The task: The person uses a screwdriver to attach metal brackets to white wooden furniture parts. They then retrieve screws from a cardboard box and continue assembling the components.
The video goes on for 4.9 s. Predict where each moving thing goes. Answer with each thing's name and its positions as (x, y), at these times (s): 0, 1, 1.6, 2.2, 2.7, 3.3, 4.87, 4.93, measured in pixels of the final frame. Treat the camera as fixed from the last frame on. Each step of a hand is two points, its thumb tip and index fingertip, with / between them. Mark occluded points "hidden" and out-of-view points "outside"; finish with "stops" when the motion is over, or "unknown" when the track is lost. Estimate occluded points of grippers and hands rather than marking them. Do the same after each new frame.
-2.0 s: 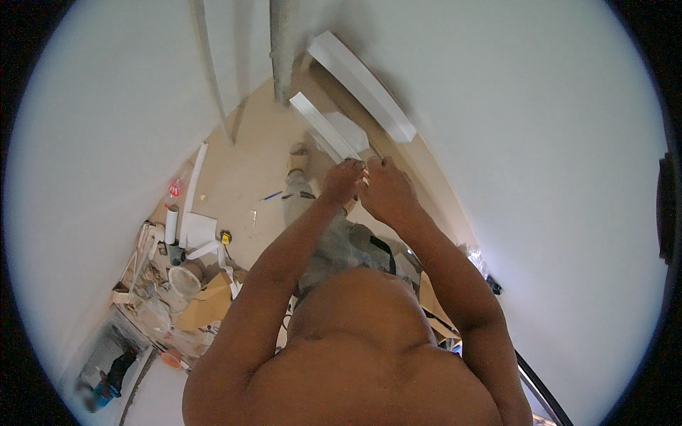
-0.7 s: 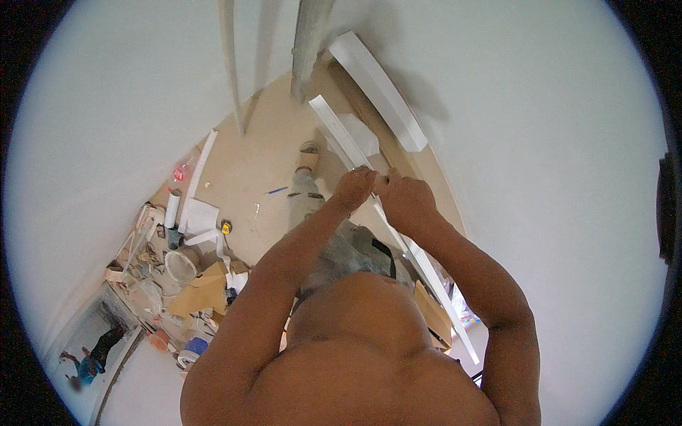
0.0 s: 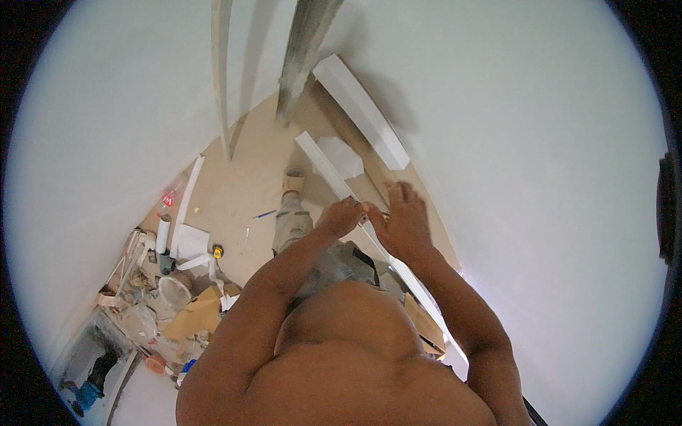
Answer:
white panel door: (382, 248) (363, 222) (371, 220) (375, 224) (375, 228) (367, 221) (390, 258) (389, 257)
orange-handled screwdriver: hidden (368, 218) (375, 204) (369, 224) (366, 229) (371, 219) hidden hidden
left hand: (359, 215)/(359, 208) (354, 217)/(358, 211) (356, 218)/(356, 214) (348, 222)/(352, 217) (348, 223)/(353, 218) (343, 213)/(347, 189) (344, 205)/(342, 199) (344, 207)/(342, 201)
right hand: (373, 209)/(393, 184) (367, 235)/(382, 230) (376, 189)/(404, 172) (369, 236)/(379, 233) (370, 240)/(376, 237) (370, 230)/(382, 229) (352, 220)/(357, 220) (352, 220)/(356, 219)

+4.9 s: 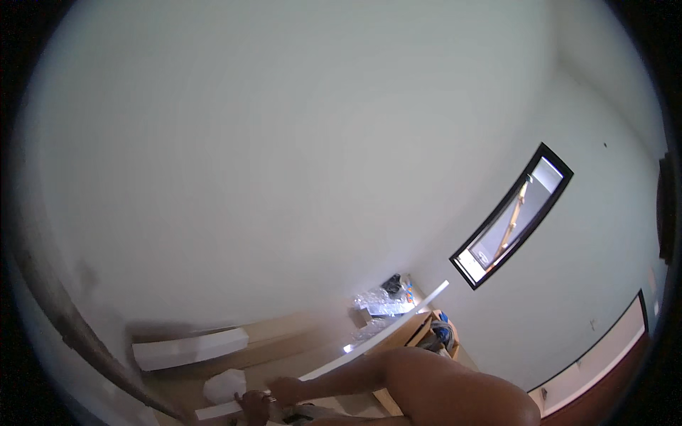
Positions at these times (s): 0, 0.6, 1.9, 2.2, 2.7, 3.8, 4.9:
white panel door: (318, 373) (311, 371) (289, 387) (281, 385) stops
left hand: (266, 399)/(260, 399) (273, 396)/(266, 394) (275, 397)/(267, 391) (275, 398)/(263, 388) (275, 398)/(264, 388) (275, 397)/(264, 387) (263, 400)/(253, 387)
right hand: (275, 400)/(275, 396) (281, 396)/(286, 392) (288, 390)/(292, 390) (281, 387)/(282, 387) (279, 386)/(285, 384) (286, 392)/(283, 384) (288, 390)/(285, 382)

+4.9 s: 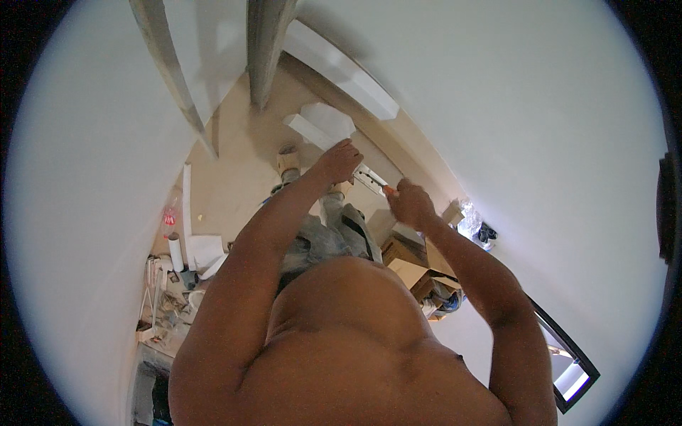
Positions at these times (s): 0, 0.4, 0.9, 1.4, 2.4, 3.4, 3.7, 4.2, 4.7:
white panel door: (376, 185) (378, 184) (380, 187) (370, 182) (366, 174) (380, 171) (390, 168) (402, 176) (418, 189)
orange-handled screwdriver: (388, 191) (385, 188) (389, 187) (387, 187) (324, 327) (255, 292) (222, 276) (204, 282) (252, 288)
left hand: (350, 175)/(359, 158) (352, 175)/(359, 157) (352, 177)/(357, 157) (354, 176)/(355, 158) (336, 167)/(362, 161) (361, 169)/(386, 152) (368, 162)/(387, 143) (371, 185)/(394, 167) (301, 247)/(312, 236)
right hand: (391, 204)/(396, 195) (390, 201)/(397, 189) (386, 190)/(401, 192) (389, 188)/(404, 203) (329, 325)/(320, 329) (257, 296)/(242, 290) (228, 280)/(211, 269) (202, 282)/(197, 275) (258, 283)/(248, 280)

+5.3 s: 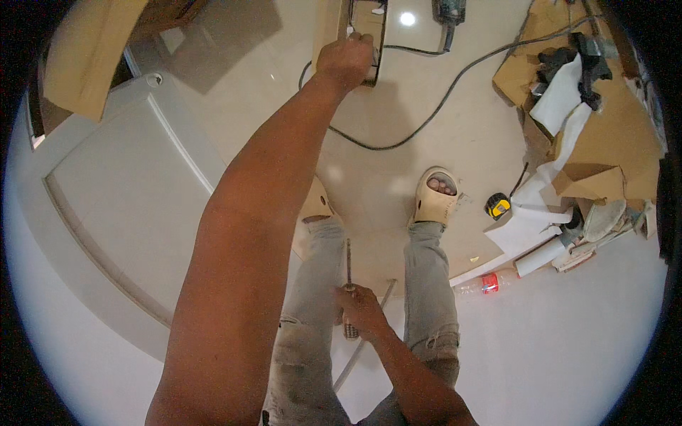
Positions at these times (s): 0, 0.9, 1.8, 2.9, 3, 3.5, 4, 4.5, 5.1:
orange-handled screwdriver: (350, 292) (354, 293) (368, 290) (362, 289) (363, 289) (367, 285) (368, 285) (375, 279) (373, 281)
small cardboard box: (357, 32) (354, 38) (364, 36) (359, 40) (356, 40) (355, 40) (358, 48) stops
left hand: (361, 50)/(361, 44) (369, 10)/(368, 9) (369, 46)/(357, 39) outside/(366, 3) outside/(360, 5) (371, 3)/(362, 4) (372, 13)/(364, 18) (370, 89)/(369, 91) (380, 84)/(373, 74)
right hand: (334, 291)/(335, 305) (337, 285)/(337, 306) (351, 282)/(348, 295) (347, 280)/(343, 297) (347, 279)/(344, 296) (352, 274)/(349, 293) (352, 275)/(351, 291) (358, 274)/(353, 283) (359, 272)/(355, 284)

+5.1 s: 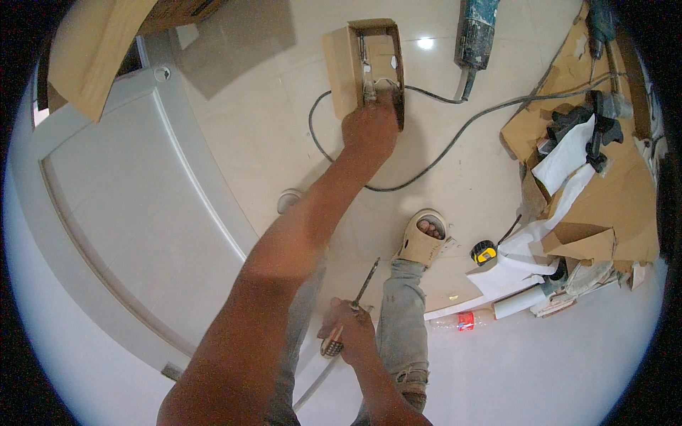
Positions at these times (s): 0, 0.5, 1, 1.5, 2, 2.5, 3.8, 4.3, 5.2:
orange-handled screwdriver: (347, 312) (347, 314) (348, 313) (358, 311) (445, 172) stops
small cardboard box: (373, 72) (371, 72) (379, 71) (377, 91) (366, 126) (370, 128) (374, 132) (376, 131) (376, 127)
bunch of metal screws: hidden hidden hidden hidden hidden hidden (371, 105) (378, 109) (386, 139)
left hand: (385, 114)/(380, 102) (392, 96)/(378, 90) (378, 107)/(372, 97) (355, 121)/(344, 113) (348, 157)/(336, 142) (352, 164)/(342, 146) (370, 162)/(358, 149) stops
right hand: (334, 302)/(329, 312) (333, 302)/(330, 315) (335, 302)/(330, 317) (355, 297)/(344, 309) (441, 172)/(452, 174) (366, 101)/(371, 97) (370, 109)/(377, 96) (378, 109)/(377, 97) (369, 100)/(380, 96)

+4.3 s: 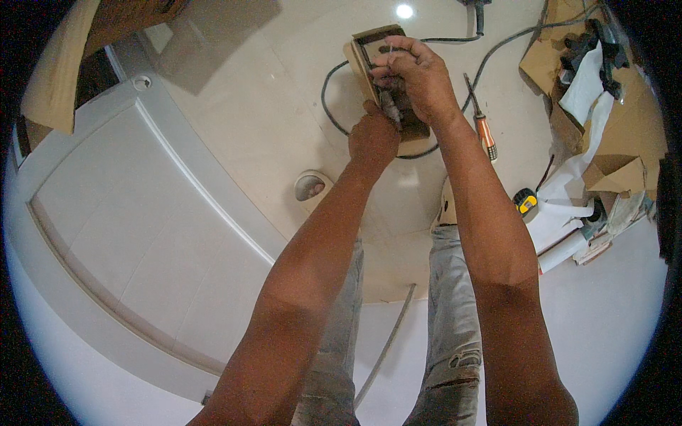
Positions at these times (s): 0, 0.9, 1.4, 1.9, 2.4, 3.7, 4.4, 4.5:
bunch of metal screws: (389, 59) (408, 84) (421, 103) (456, 97) (471, 109) hidden hidden hidden
left hand: (388, 122)/(370, 111) (391, 123)/(374, 114) (407, 128)/(375, 107) (392, 125)/(367, 108) (388, 123)/(367, 106) (393, 123)/(369, 102) (373, 138)/(387, 153) (375, 143)/(383, 154)
right hand: (390, 57)/(384, 46) (373, 57)/(383, 51) (442, 86)/(409, 74) (508, 77)/(450, 64) (466, 88)/(452, 82) (384, 70)/(391, 63) (395, 145)/(400, 142) (401, 121)/(407, 120)

